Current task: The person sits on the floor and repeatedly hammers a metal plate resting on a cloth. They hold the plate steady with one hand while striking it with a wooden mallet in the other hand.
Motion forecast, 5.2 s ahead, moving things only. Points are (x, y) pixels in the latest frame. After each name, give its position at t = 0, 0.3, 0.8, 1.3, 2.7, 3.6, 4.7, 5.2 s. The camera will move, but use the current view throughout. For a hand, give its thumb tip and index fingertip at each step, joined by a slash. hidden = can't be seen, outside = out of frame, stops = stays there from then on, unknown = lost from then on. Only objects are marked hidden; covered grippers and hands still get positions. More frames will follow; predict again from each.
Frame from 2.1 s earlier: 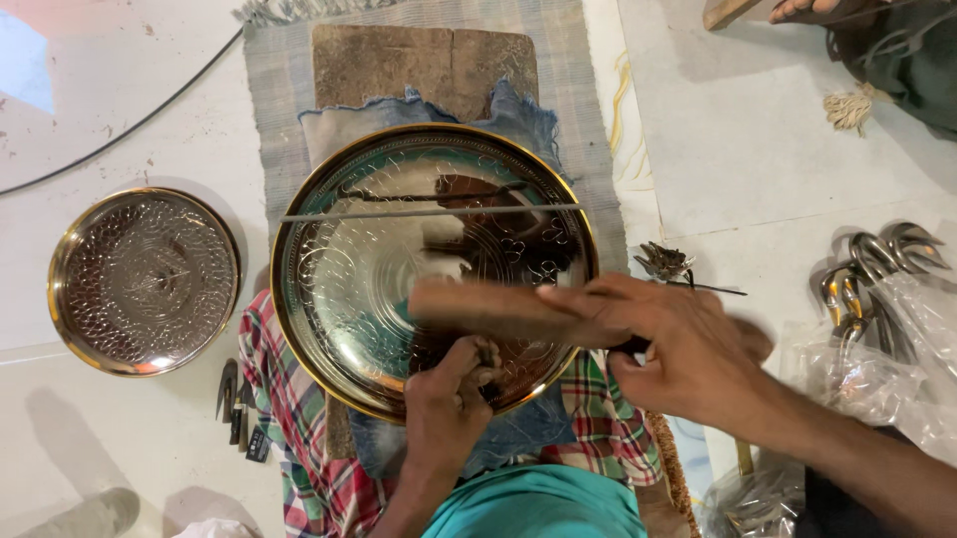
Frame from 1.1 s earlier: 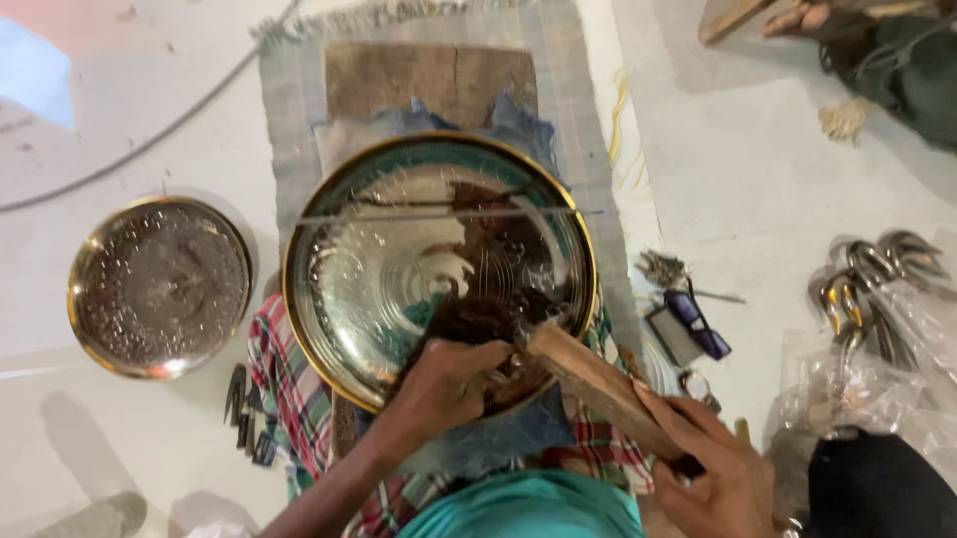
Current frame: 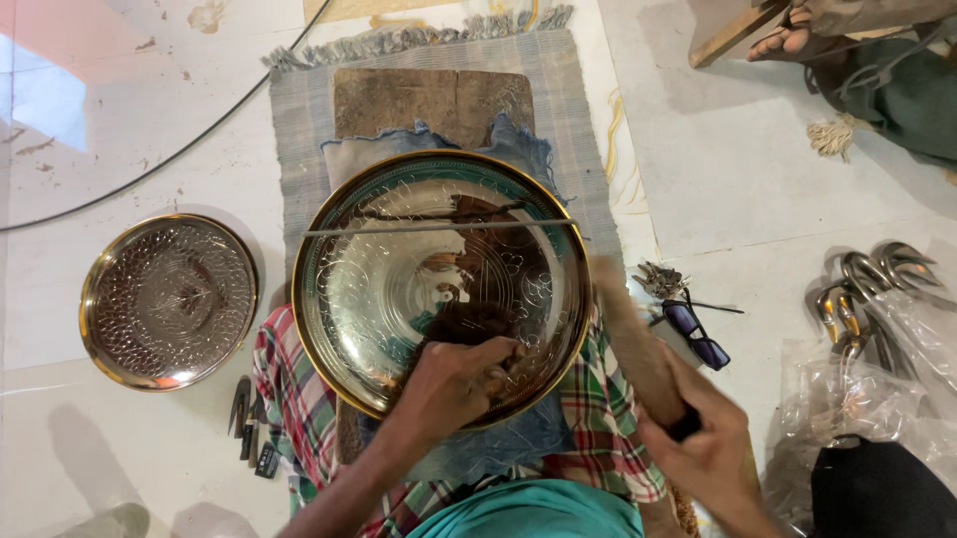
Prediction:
wooden mallet stick: (646, 363) (596, 333) (573, 318) (582, 317) (550, 318) (597, 340) (664, 464) (659, 399)
small metal chisel: (505, 365) (487, 369) (480, 379) (476, 382) (484, 370) (503, 366) (530, 397) (513, 377)
left hand: (494, 375)/(515, 350) (477, 388)/(487, 350) (465, 386)/(469, 353) (470, 389)/(476, 364) (476, 382)/(486, 361) (485, 382)/(509, 370) (497, 392)/(547, 393) (489, 391)/(523, 365)
right hand: (644, 426)/(640, 360) (623, 380)/(575, 293) (599, 357)/(512, 276) (604, 348)/(499, 286) (593, 367)/(550, 290) (644, 389)/(590, 312) (640, 487)/(657, 436) (651, 440)/(662, 365)

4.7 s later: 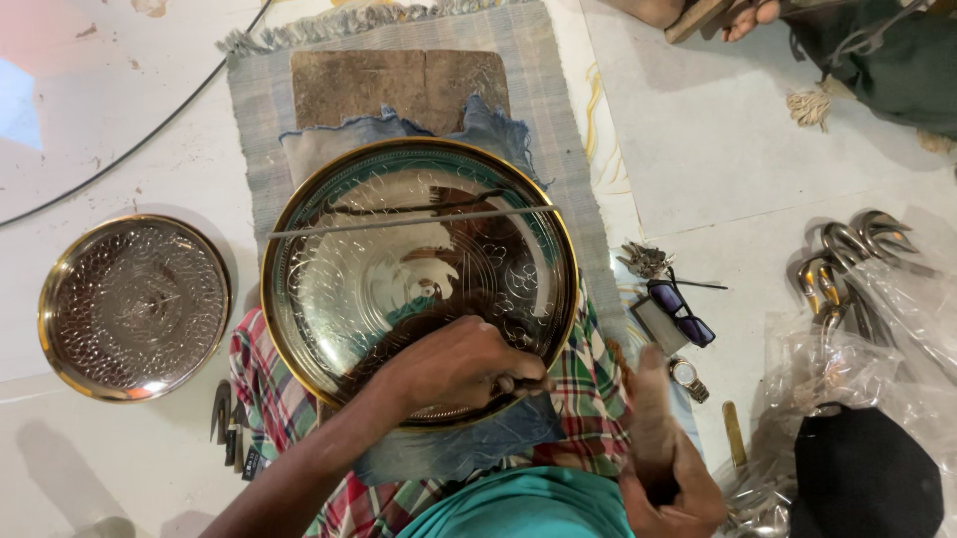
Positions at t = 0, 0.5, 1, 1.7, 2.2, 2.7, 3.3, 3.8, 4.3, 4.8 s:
wooden mallet stick: (653, 441) (647, 379) (571, 347) (579, 314) (656, 376) (617, 423) (641, 417) (601, 319) (591, 340) (558, 313)
small metal chisel: (519, 384) (501, 365) (479, 348) (493, 355) (514, 363) (521, 361) (523, 367) (490, 356) (474, 353) (467, 347)
left hand: (486, 381)/(536, 379) (477, 380)/(510, 353) (474, 364)/(484, 344) (469, 360)/(496, 334) (476, 369)/(525, 351) (484, 359)/(539, 345) (487, 366)/(540, 356) (467, 370)/(493, 335) (464, 355)/(481, 335) (463, 356)/(471, 334)
right hand: (630, 464)/(646, 414) (640, 420)/(648, 346) (605, 403)/(570, 321) (603, 360)/(561, 284) (648, 425)/(649, 362) (615, 472)/(634, 405) (624, 449)/(642, 404) (630, 376)/(595, 299) (620, 378)/(583, 306) (590, 354)/(545, 278)

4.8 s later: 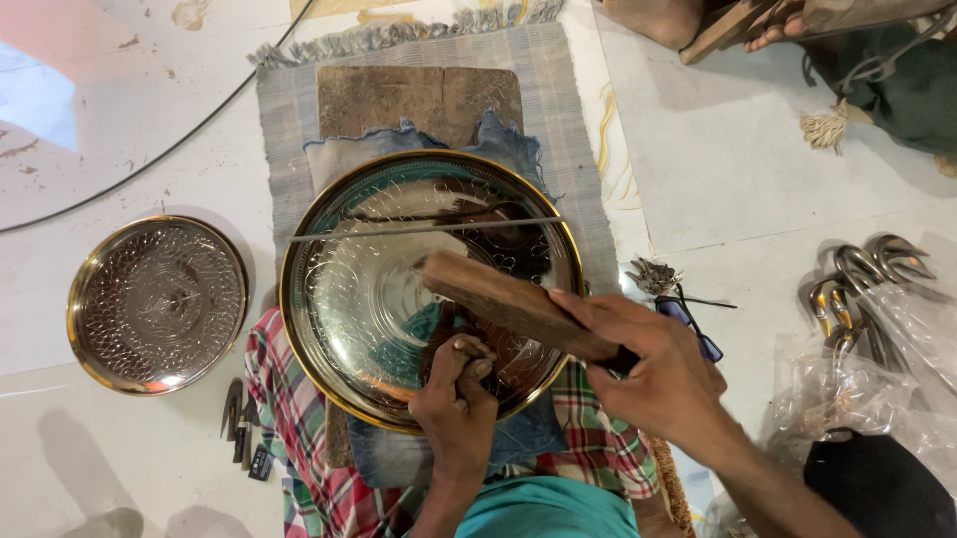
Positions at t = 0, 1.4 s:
wooden mallet stick: (565, 324) (622, 406)
small metal chisel: (474, 356) (535, 356)
left hand: (469, 364)/(478, 342) (484, 365)/(533, 348)
right hand: (596, 367)/(553, 290) (622, 455)/(635, 384)

